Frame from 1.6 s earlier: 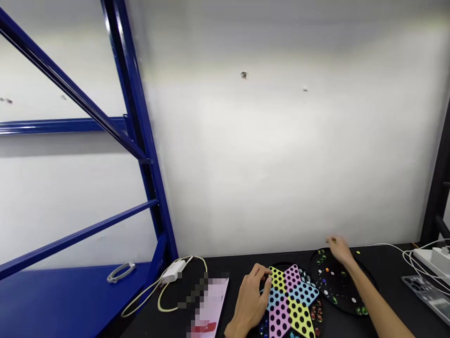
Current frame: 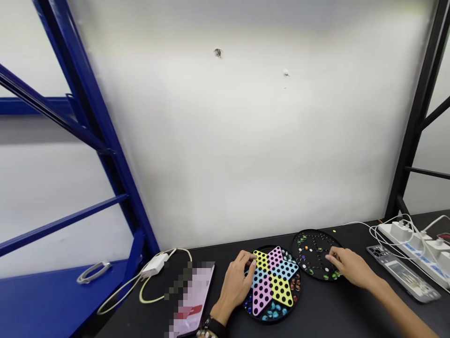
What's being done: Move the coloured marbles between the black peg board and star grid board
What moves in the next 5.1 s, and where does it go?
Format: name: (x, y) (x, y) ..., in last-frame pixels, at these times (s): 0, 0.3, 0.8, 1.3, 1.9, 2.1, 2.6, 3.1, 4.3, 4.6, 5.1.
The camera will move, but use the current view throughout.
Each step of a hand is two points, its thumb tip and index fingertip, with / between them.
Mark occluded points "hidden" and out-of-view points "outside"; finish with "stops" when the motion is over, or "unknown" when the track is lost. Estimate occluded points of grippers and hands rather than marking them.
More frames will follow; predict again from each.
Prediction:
handful of yellow marbles: hidden hidden (337, 242) (317, 237) (293, 244) (285, 246) (266, 251) stops
handful of green marbles: hidden hidden hidden hidden hidden hidden hidden hidden (327, 263) (334, 255) (331, 256)
right hand: (327, 256)/(334, 263) (334, 273)/(342, 277) (333, 229)/(333, 239) (312, 227)/(309, 234) (259, 248)/(258, 252) (263, 255)/(258, 250) (301, 243)/(298, 243) (304, 242)/(302, 242) (322, 258)/(331, 269) (328, 239)/(336, 256) (312, 268)/(317, 277)

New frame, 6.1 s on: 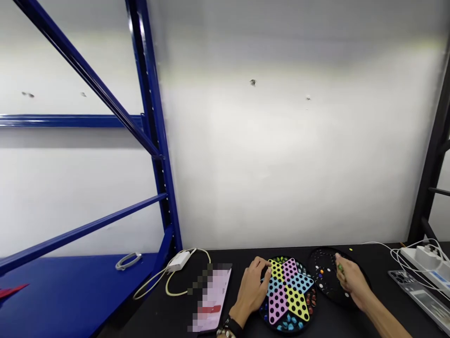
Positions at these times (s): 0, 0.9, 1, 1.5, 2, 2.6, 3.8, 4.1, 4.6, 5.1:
round black peg board lid: (337, 276) (337, 276) (337, 276) (337, 276) (337, 276) (337, 276) (339, 262) (319, 255) (288, 289) (286, 295)
handful of green marbles: (341, 271) (287, 259) (269, 262) hidden hidden hidden (264, 273) stops
left hand: (269, 267)/(272, 270) (253, 261)/(260, 261) (250, 261)/(257, 262) (246, 265)/(254, 264) (249, 263)/(255, 264) (250, 263)/(257, 264) (256, 271)/(265, 269) (257, 264)/(264, 264) (265, 270)/(264, 263) (276, 290)/(267, 262)
right hand: (335, 254)/(339, 271) (285, 240)/(287, 254) (268, 241)/(271, 256) (253, 272)/(255, 277) (261, 272)/(263, 277) (259, 259)/(260, 266) (331, 276)/(333, 280) (334, 244)/(333, 243) (306, 265)/(304, 259) (293, 299)/(295, 266)

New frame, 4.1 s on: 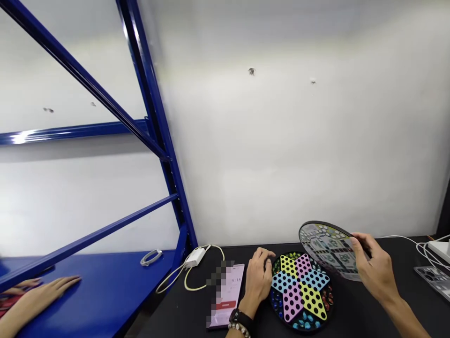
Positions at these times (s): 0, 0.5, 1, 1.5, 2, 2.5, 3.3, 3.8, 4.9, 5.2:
round black peg board lid: (333, 251) (302, 284) (300, 290) (300, 286) (299, 288) (299, 288) (302, 292) (350, 240) (352, 263) (352, 263)
left hand: (268, 259)/(275, 258) (277, 264)/(276, 257) (289, 285)/(279, 256) (298, 279)/(289, 251) unknown
right hand: (350, 239)/(349, 237) (319, 260)/(317, 252) (307, 294)/(308, 260) (308, 293)/(308, 262) (310, 290)/(311, 261) unknown

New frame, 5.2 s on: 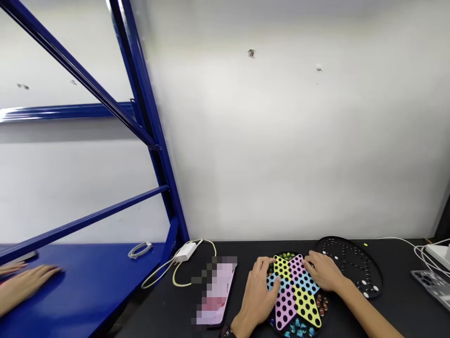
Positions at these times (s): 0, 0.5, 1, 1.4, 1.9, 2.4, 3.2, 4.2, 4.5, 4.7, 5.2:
round star-grid Chinese checkers board: (297, 290) (297, 290) (297, 290) (298, 291) (293, 293) (296, 302) (297, 307) (297, 307) (297, 312) stops
left hand: (276, 277)/(277, 264) (277, 274)/(277, 263) (276, 279)/(278, 266) (285, 281)/(283, 261) (281, 283)/(292, 261) (288, 283)/(296, 269) (292, 284)/(297, 277) (290, 273)/(289, 268) (285, 269)/(284, 276) (286, 270)/(281, 282) (287, 267)/(273, 286)
right hand: (304, 259)/(306, 269) (306, 254)/(314, 272) (326, 244)/(332, 259) (308, 261)/(308, 258) (300, 265)/(309, 277) (295, 267)/(298, 268) (304, 259)/(313, 276) (293, 287)/(298, 273) stops

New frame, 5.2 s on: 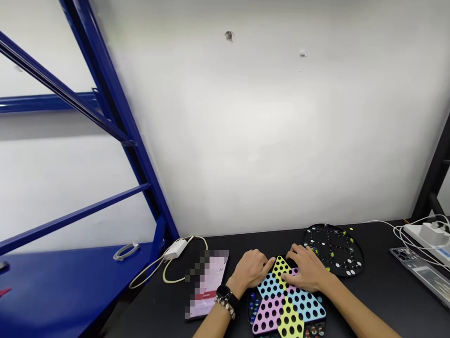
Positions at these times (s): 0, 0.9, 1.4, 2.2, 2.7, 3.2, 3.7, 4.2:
round star-grid Chinese checkers board: (286, 298) (286, 298) (286, 298) (286, 298) (286, 298) (286, 298) (286, 293) (281, 280)
handful of green marbles: hidden (271, 257) (292, 267) (297, 260) (288, 271) (282, 267) (320, 241) (316, 249)
left hand: (276, 257)/(263, 275) (279, 246)/(276, 263) (280, 248)/(280, 253) (260, 273)/(258, 277) (279, 261)/(280, 265) (280, 264)/(279, 258) (270, 314)/(271, 261) (267, 266)/(262, 263)
right hand: (283, 274)/(286, 263) (287, 240)/(286, 260) (286, 245)/(288, 262) (289, 241)/(291, 258) (279, 250)/(280, 266) (281, 249)/(284, 263) (318, 238)/(318, 243) (283, 267)/(282, 251)

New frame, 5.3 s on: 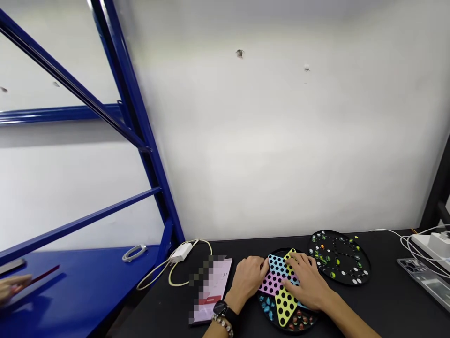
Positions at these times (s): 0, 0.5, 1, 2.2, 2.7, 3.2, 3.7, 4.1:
round star-grid Chinese checkers board: (287, 286) (287, 286) (287, 286) (287, 286) (290, 286) (282, 265) stops
handful of dark blue marbles: hidden hidden hidden (296, 274) (331, 248) hidden hidden hidden
left hand: (267, 258)/(263, 274) (268, 251)/(268, 267) (293, 275)/(296, 275) (289, 272)/(295, 258) (284, 306)/(278, 263) (263, 267)/(258, 260) (264, 263)/(264, 267) (259, 252)/(258, 265)
right hand: (286, 279)/(285, 267) (286, 265)/(286, 267) unknown

